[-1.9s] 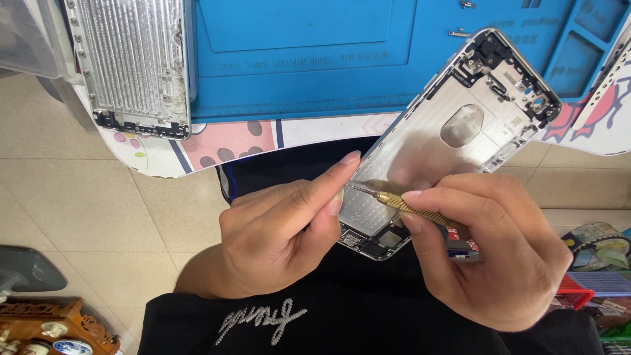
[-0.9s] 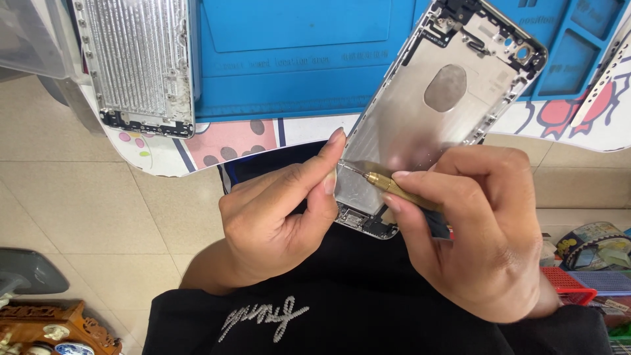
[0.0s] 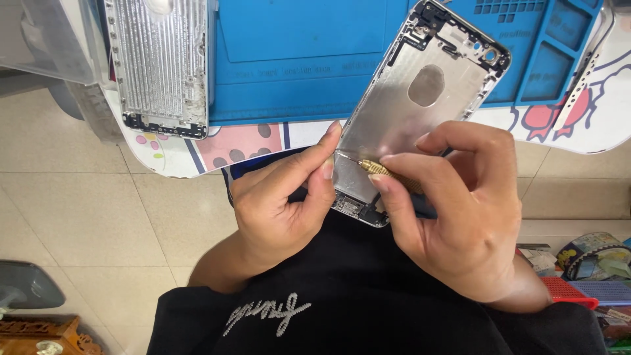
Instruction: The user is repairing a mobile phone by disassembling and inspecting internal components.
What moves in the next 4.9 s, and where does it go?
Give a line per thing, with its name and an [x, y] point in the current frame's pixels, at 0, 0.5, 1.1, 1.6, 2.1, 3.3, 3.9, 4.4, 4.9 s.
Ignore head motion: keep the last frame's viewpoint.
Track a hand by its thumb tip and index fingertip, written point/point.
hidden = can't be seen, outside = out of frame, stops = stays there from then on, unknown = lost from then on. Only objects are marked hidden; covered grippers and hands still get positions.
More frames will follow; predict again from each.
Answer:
smooth silver phone back housing: [414, 111] [407, 114] [404, 111] [392, 85] [355, 46] [340, 41] [336, 25] [315, 25] [314, 28]
gold precision screwdriver: [399, 182] [397, 178] [395, 174] [537, 146] [549, 88] outside outside outside outside
left hand: [330, 159]/[331, 127] [325, 160]/[329, 128] [323, 151]/[324, 119] [309, 125]/[310, 94] [286, 91]/[285, 59] [276, 81]/[277, 53] [284, 81]/[275, 45] [274, 90]/[254, 42] [285, 87]/[265, 53]
right hand: [381, 169]/[395, 157] [375, 173]/[388, 159] [365, 169]/[377, 152] [487, 143]/[527, 129] [532, 86]/[547, 65] outside outside outside outside

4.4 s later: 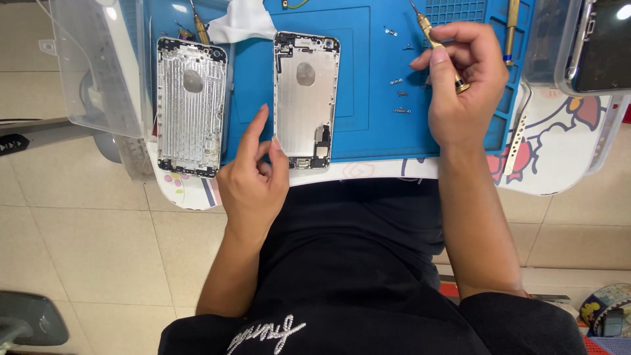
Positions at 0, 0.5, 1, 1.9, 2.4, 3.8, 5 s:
gold precision screwdriver: [440, 49] [436, 51] [431, 74] [366, 150] [364, 150] stops
left hand: [274, 143]/[260, 109] [282, 141]/[268, 117] [286, 145]/[273, 123] [318, 175]/[301, 163] stops
right hand: [438, 49]/[439, 42] [436, 49]/[437, 45] [418, 75]/[420, 65] [373, 155]/[361, 146] [367, 150]/[357, 145] stops

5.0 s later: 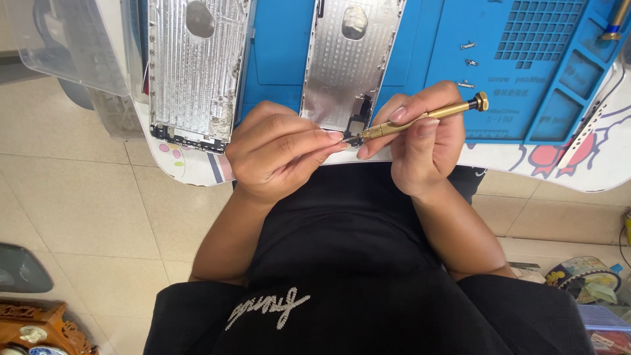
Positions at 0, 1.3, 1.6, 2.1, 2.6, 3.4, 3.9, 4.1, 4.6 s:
smooth silver phone back housing: [350, 54] [350, 54] [350, 54] [350, 54] [350, 54] [350, 54] [350, 54] [350, 54] [325, 69]
gold precision screwdriver: [414, 120] [415, 122] [415, 122] [416, 123] [418, 123] [418, 123] [436, 130] stops
left hand: [347, 143]/[333, 136] [346, 142]/[333, 137] [347, 144]/[335, 137] [350, 149]/[336, 136] [347, 145]/[334, 139] [348, 146]/[335, 137] [378, 142]/[326, 63] [383, 133]/[320, 38] [346, 128]/[280, 30]
right hand: [431, 124]/[405, 116] [429, 123]/[409, 114] [430, 123]/[408, 114] [433, 124]/[407, 116] [434, 127]/[407, 117] [433, 127]/[407, 118] [453, 134]/[425, 119] [462, 138]/[432, 121] [466, 132]/[433, 119]

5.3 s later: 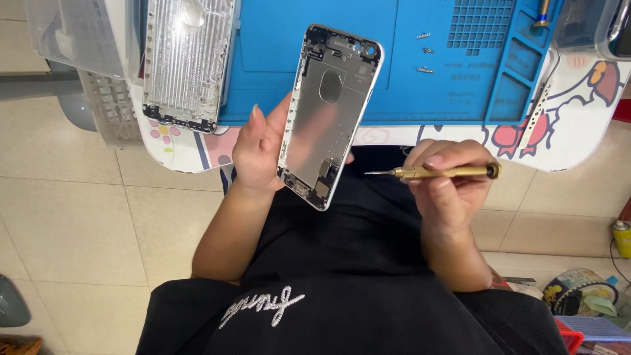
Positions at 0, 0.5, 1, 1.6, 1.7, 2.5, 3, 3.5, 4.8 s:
smooth silver phone back housing: [325, 116] [324, 118] [328, 121] [330, 123] [330, 123] [328, 121] [316, 112] stops
gold precision screwdriver: [436, 172] [385, 214] [361, 206] [364, 202] [363, 202] [358, 200] [433, 163] [418, 142] [419, 144]
left hand: [260, 114]/[321, 80] [266, 98]/[357, 97] [267, 109]/[356, 110] [270, 119]/[357, 118] [270, 118]/[358, 117] [270, 117]/[354, 118] [255, 106]/[345, 98] [249, 102]/[342, 95] [252, 101]/[341, 92]
right hand: [447, 183]/[437, 167] [367, 210]/[379, 198] [342, 200]/[346, 188] [349, 198]/[350, 185] [349, 198]/[350, 185] [345, 195]/[346, 182] [415, 168]/[424, 158] [412, 133]/[413, 130] [415, 139]/[417, 134]

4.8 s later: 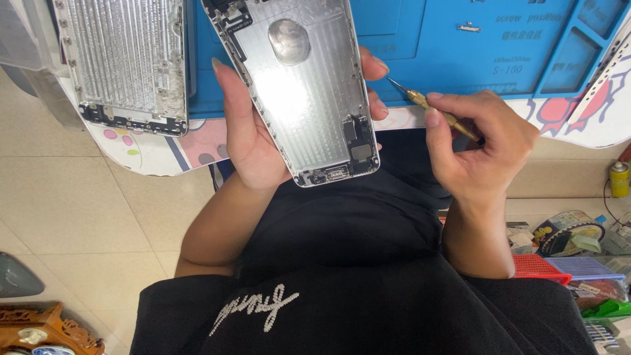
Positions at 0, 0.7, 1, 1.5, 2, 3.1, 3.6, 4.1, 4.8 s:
smooth silver phone back housing: [301, 77] [302, 78] [303, 79] [304, 78] [325, 76] [338, 87] [338, 87] [331, 79] [333, 68]
gold precision screwdriver: [442, 113] [442, 116] [442, 116] [443, 115] [423, 190] [370, 182] [370, 182] [429, 163] [472, 106]
left hand: [210, 68]/[340, 47] [212, 70]/[342, 49] [212, 71]/[343, 51] [213, 71]/[343, 50] [236, 63]/[358, 46] [247, 80]/[359, 72] [251, 82]/[360, 72] [240, 66]/[359, 58] [343, 86]/outside
right hand: [437, 106]/[441, 100] [436, 106]/[442, 107] [435, 106]/[441, 109] [439, 110]/[442, 104] [410, 176]/[423, 161] [347, 173]/[354, 160] [346, 172]/[353, 160] [399, 163]/[412, 144] [461, 94]/[474, 86]

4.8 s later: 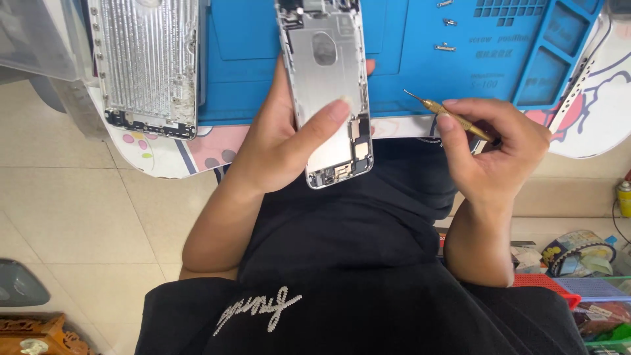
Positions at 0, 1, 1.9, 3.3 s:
smooth silver phone back housing: [328, 87] [330, 56] stops
gold precision screwdriver: [456, 119] [400, 118] [401, 129] [407, 128]
left hand: [337, 102]/[329, 30] [339, 127]/[313, 88] [340, 145]/[323, 127] [308, 145]/[305, 127]
right hand: [445, 109]/[457, 102] [397, 113]/[411, 104] [392, 130]/[398, 118] [397, 129]/[402, 118]

